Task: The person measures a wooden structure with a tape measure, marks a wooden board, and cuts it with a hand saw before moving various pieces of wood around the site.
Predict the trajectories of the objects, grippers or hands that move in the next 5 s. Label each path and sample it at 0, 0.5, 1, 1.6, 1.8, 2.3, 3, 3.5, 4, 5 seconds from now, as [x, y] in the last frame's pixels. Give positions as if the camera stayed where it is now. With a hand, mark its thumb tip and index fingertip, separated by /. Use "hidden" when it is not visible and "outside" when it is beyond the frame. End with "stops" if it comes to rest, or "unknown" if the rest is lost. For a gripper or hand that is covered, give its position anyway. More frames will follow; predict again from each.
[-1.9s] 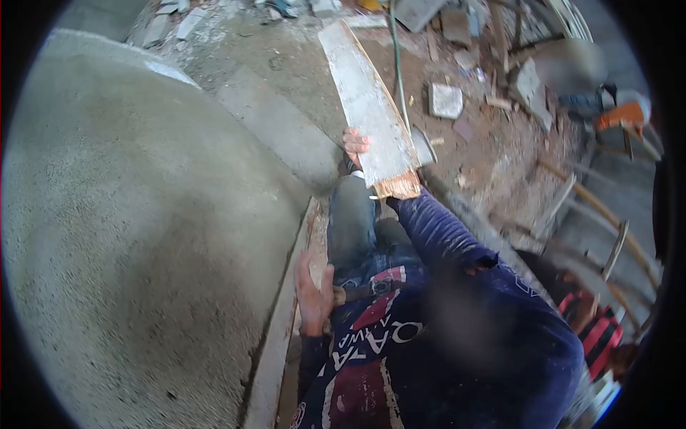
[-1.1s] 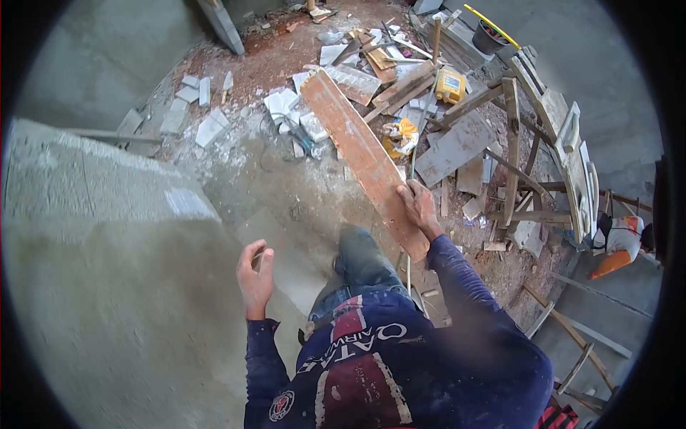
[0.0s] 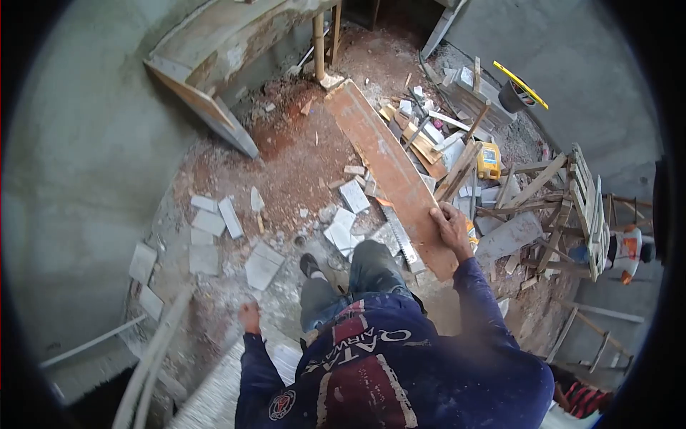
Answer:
reddish-brown wooden board: [392, 175] [396, 99] [397, 8] outside outside [473, 4] [499, 27] [507, 36] [511, 47] [471, 69]
left hand: [253, 302]/[255, 306] [274, 125]/[273, 129] [314, 34]/[314, 32] outside outside outside/[481, 1] [505, 26]/[507, 29] [510, 31]/[509, 35] [514, 44]/[517, 49] [474, 72]/[475, 75]
right hand: [434, 209]/[434, 207] [427, 131]/[433, 135] [424, 25]/[427, 30] [424, 1]/[427, 10] [428, 4]/[432, 11] [471, 7]/[478, 16] [497, 26]/[491, 30] [498, 30]/[498, 37] [460, 61]/[458, 66] [431, 82]/[428, 92]

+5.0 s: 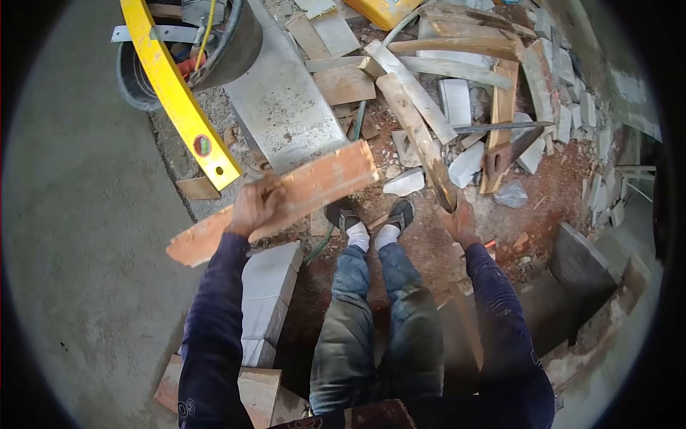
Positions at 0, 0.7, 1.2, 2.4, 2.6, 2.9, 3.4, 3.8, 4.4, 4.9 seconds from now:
reddish-brown wooden board: [279, 202] [275, 130] [286, 139] [280, 148] [278, 152] [278, 154] [280, 157] [282, 159] [279, 159] [274, 166]
hand saw with wooden handle: [511, 153] [511, 153] [508, 151] [537, 190] [527, 225] [486, 201] [392, 135] [380, 127] [382, 142] [366, 143]
narrow weathered wooden stick: [419, 139] [420, 121] [424, 125] stops
left hand: [278, 190]/[272, 177] [278, 132]/[266, 116] [311, 155]/[298, 119] [311, 157]/[304, 123] [313, 157]/[304, 123] [303, 148]/[302, 127] [335, 101]/[327, 99] [345, 88]/[335, 95] [333, 142]/[320, 104] [323, 153]/[308, 114]
right hand: [436, 208]/[450, 189] [437, 169]/[459, 158] [473, 177]/[491, 166] [542, 214]/[544, 210] [542, 264]/[548, 243] [512, 273]/[515, 243] [413, 204]/[421, 170] [405, 203]/[410, 169] [397, 210]/[404, 179] [387, 214]/[391, 177]

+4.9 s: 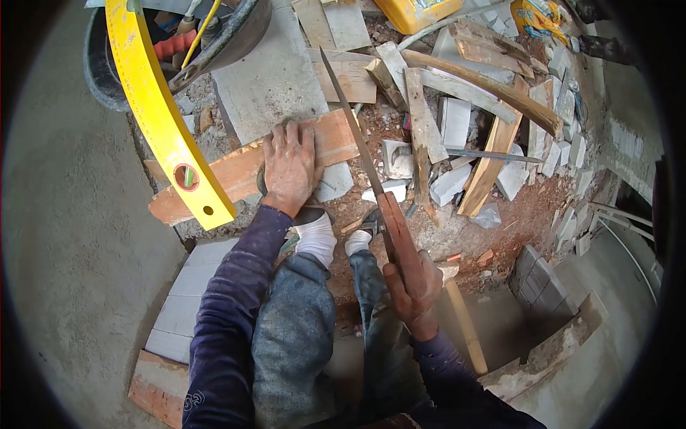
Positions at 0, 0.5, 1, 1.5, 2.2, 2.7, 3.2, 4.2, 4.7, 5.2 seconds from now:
hand saw with wooden handle: [375, 180] [369, 183] [365, 170] [375, 192] [366, 171] [349, 127] [355, 138] [378, 205] [378, 216] [376, 205]
left hand: [316, 167]/[307, 123] [336, 116]/[329, 113] stops
right hand: [387, 263]/[399, 229] [368, 262]/[380, 230] [374, 253]/[382, 229] [383, 280]/[392, 255] [379, 257]/[383, 230] [368, 217]/[370, 203] [370, 217]/[371, 201] [389, 276]/[394, 222] [389, 293]/[397, 238] [384, 282]/[389, 232]

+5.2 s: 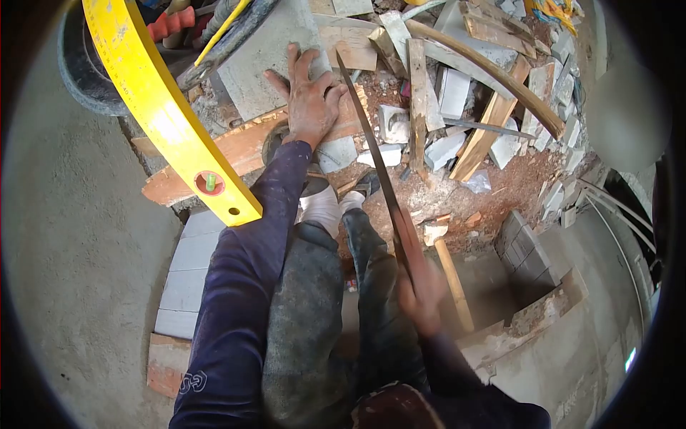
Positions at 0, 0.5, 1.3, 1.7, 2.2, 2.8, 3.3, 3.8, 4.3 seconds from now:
hand saw with wooden handle: [386, 184] [377, 148] [393, 200] [394, 202] [392, 200] [356, 95] [355, 95] [364, 118] [380, 164]
right hand: [392, 255]/[398, 212] [391, 209]/[391, 186] [402, 259]/[402, 229] [403, 262]/[409, 214] [404, 264]/[408, 218] [376, 177]/[376, 169] [379, 175]/[378, 168] [380, 191]/[381, 177] [390, 232]/[396, 211]

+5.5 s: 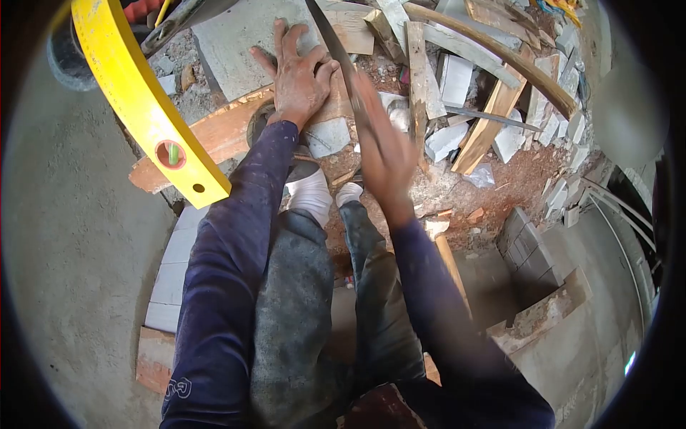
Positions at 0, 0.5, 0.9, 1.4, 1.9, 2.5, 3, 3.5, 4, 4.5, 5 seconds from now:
hand saw with wooden handle: [352, 80] [346, 71] [361, 111] [354, 91] [354, 94] [380, 168] [386, 203] [388, 197] [389, 211] stops
right hand: [372, 167]/[373, 151] [366, 159]/[369, 154] [379, 185]/[381, 171] [372, 175]/[373, 156] [372, 175]/[375, 175] [396, 245]/[396, 211] [394, 274]/[401, 237] [397, 264]/[402, 235] [394, 278]/[400, 247] [397, 278]/[403, 239] [399, 284]/[405, 249]

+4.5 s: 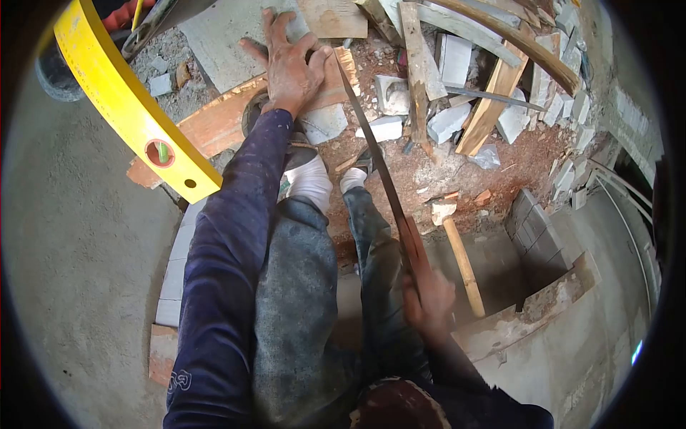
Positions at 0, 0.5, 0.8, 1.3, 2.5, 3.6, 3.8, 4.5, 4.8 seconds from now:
reddish-brown wooden board: [232, 115] [232, 115] [232, 115] [232, 115] [232, 115] [232, 115] [232, 115] [277, 254] [287, 304]
hand saw with wooden handle: [391, 195] [388, 197] [360, 107] [363, 127] [348, 99] [495, 246] [494, 254] [515, 310] [449, 363]
right hand: [400, 264]/[404, 224] [403, 270]/[406, 234] [372, 189]/[377, 164] [376, 201]/[377, 180] [368, 180]/[372, 157] [488, 265]/[505, 247] [482, 274]/[499, 257] [488, 328]/[502, 310] [448, 362]/[462, 355]

